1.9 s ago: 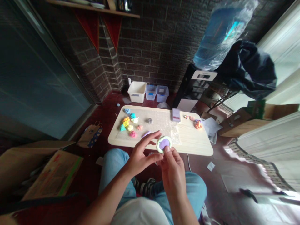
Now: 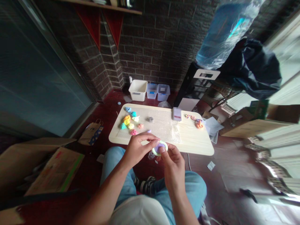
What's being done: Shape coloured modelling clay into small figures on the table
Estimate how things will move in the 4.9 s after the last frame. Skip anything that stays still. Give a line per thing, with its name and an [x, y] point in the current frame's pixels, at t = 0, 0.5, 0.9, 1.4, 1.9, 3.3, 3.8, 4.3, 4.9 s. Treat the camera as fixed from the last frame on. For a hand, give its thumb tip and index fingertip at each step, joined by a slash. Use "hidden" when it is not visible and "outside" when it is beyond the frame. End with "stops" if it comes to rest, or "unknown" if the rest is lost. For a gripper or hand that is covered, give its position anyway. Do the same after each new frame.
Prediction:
purple clay disc with pale green rim: [160, 148] [157, 145] [161, 147] [159, 160] [165, 154] hidden [192, 121] stops
piece of purple clay: [149, 131] [149, 131] [149, 131] [149, 131] [149, 131] [149, 131] [149, 131] [149, 131] [157, 145]
left hand: [159, 140]/[161, 142] [157, 137]/[155, 134] [161, 144]/[162, 143] [160, 160]/[160, 156] [164, 149]/[164, 148] [152, 140]/[151, 140] [147, 135]/[146, 133] [154, 130]/[154, 127] [158, 136]/[161, 142]
right hand: [162, 148]/[162, 146] [165, 146]/[161, 145] [166, 149]/[165, 149] [165, 162]/[161, 162] [173, 155]/[170, 160] unknown

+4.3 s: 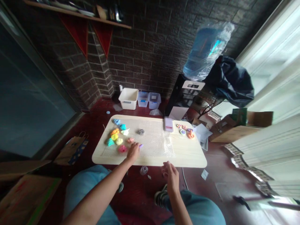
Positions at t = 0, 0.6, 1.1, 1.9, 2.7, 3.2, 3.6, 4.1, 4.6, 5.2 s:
piece of purple clay: [140, 147] [147, 169] [144, 166] [145, 167] [173, 165] [166, 161] [164, 165] [153, 172] [146, 165] [153, 167]
left hand: [145, 145]/[144, 142] [148, 160]/[152, 166] [152, 166]/[150, 159] [144, 157]/[148, 163] [152, 175]/[157, 176] [149, 173]/[153, 175] [152, 170]/[156, 173] [154, 169]/[159, 172] [150, 173]/[153, 160] [156, 176]/[150, 150]
right hand: [168, 160]/[163, 164] [151, 166]/[150, 165] [162, 174]/[160, 170] [145, 177]/[147, 160] [179, 152]/[175, 175] [169, 163]/[161, 156] [166, 164]/[157, 162] [155, 174]/[153, 156] [158, 171]/[154, 158] [158, 173]/[156, 164]

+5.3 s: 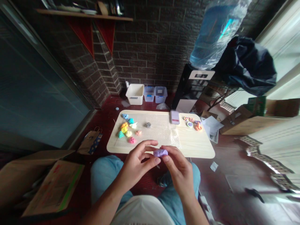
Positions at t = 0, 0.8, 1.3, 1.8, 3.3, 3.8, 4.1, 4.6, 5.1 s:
piece of purple clay: [160, 153] [159, 155] [161, 154] [161, 157] [155, 155] [157, 159] [162, 155] [165, 158] [154, 160]
left hand: [160, 158]/[157, 144] [156, 156]/[156, 156] [155, 155]/[157, 151] [156, 157]/[158, 155] [159, 159]/[160, 150] [154, 151]/[158, 146] [161, 161]/[164, 145] [164, 168]/[166, 147] [157, 157]/[162, 152]
right hand: [163, 156]/[161, 149] [162, 156]/[160, 158] [159, 159]/[157, 157] [160, 159]/[159, 163] [161, 155]/[160, 154] [161, 161]/[158, 143] [163, 156]/[160, 144] [164, 154]/[161, 150] [162, 158]/[154, 146]

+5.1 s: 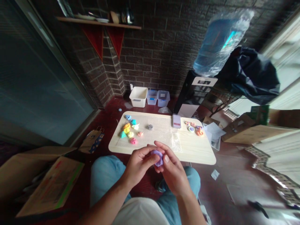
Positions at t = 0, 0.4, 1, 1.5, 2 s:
piece of purple clay: [157, 157] [156, 157] [160, 159] [161, 154] [172, 151]
left hand: [160, 154]/[165, 151] [159, 152]/[157, 136] [157, 150]/[159, 140] [159, 159]/[160, 142] [170, 154]/[174, 147]
right hand: [165, 155]/[157, 144] [160, 159]/[156, 146] [161, 158]/[157, 153] [163, 160]/[162, 151] [174, 153]/[172, 153]

